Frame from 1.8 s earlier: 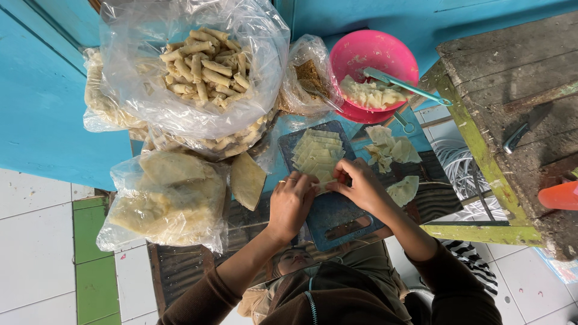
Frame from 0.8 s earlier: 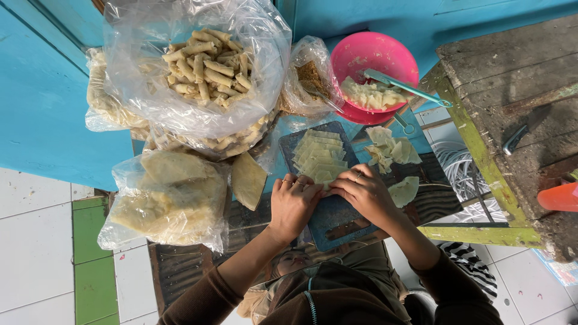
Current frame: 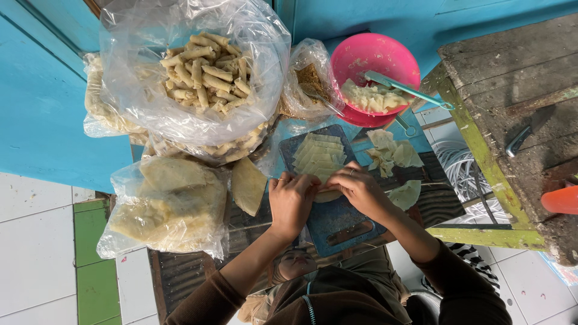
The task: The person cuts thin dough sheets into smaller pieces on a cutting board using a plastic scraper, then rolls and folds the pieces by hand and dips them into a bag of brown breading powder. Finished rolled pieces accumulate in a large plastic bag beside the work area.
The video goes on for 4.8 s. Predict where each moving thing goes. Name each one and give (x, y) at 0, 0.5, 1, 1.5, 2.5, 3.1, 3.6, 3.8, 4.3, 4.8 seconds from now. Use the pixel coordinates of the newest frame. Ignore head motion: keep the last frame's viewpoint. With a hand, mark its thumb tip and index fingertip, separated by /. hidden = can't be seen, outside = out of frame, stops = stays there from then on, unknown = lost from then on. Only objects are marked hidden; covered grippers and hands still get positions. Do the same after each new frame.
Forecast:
clear plastic spoon: (325, 101) (325, 101) (325, 101) (325, 101) (325, 98) (317, 97) (315, 90) (312, 95) (311, 89) (332, 168)
left hand: (319, 187)/(317, 184) (317, 191)/(315, 187) (314, 190)/(314, 184) (318, 187)/(306, 178) (318, 187)/(311, 184) (316, 185)/(310, 177) (316, 180)/(305, 169) (314, 178)/(304, 168) (308, 186)/(297, 174) (323, 193)/(300, 173)
right hand: (331, 188)/(330, 182) (328, 185)/(330, 180) (337, 185)/(325, 177) (345, 182)/(330, 170) (333, 107)/(339, 98) (326, 105)/(324, 99) (322, 95)/(318, 97) (314, 100)/(311, 99) (328, 96)/(324, 100) (365, 175)/(357, 176)

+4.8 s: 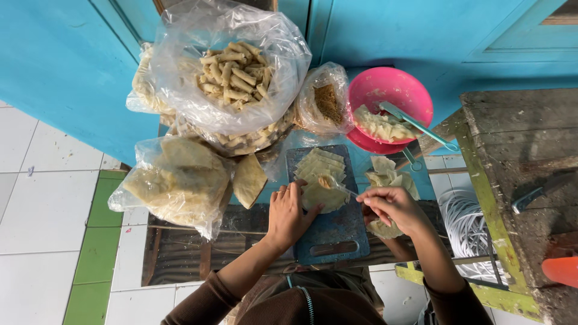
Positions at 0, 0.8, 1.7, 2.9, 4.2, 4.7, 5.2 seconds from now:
clear plastic spoon: (338, 187) (332, 199) (356, 123) (338, 115) stops
left hand: (322, 207)/(304, 183) (325, 207)/(306, 181) (309, 198)/(305, 179) (313, 214)/(313, 184) (313, 202)/(311, 185) (308, 207)/(314, 202) (312, 194)/(310, 192)
right hand: (368, 200)/(360, 200) (368, 213)/(362, 202) (376, 140)/(376, 133) (340, 194)/(347, 191) (325, 207)/(322, 200) (335, 209)/(321, 199) (323, 202)/(325, 196)

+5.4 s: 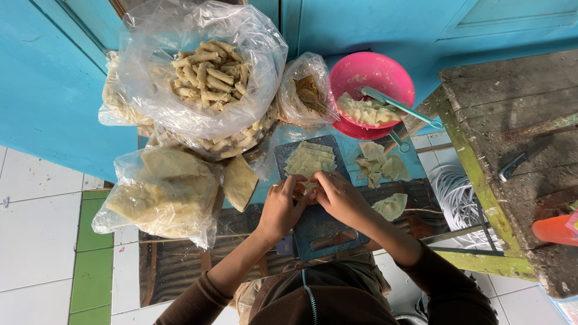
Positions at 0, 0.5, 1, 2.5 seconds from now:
thin dough wrapper: (310, 187) (312, 192) (312, 188) (308, 175)
left hand: (311, 195)/(303, 181) (305, 195)/(304, 190) (307, 189)/(304, 185) (306, 172)/(298, 168)
right hand: (316, 193)/(317, 182) (325, 192)/(317, 189) (315, 182)/(316, 179) (317, 178)/(313, 171)

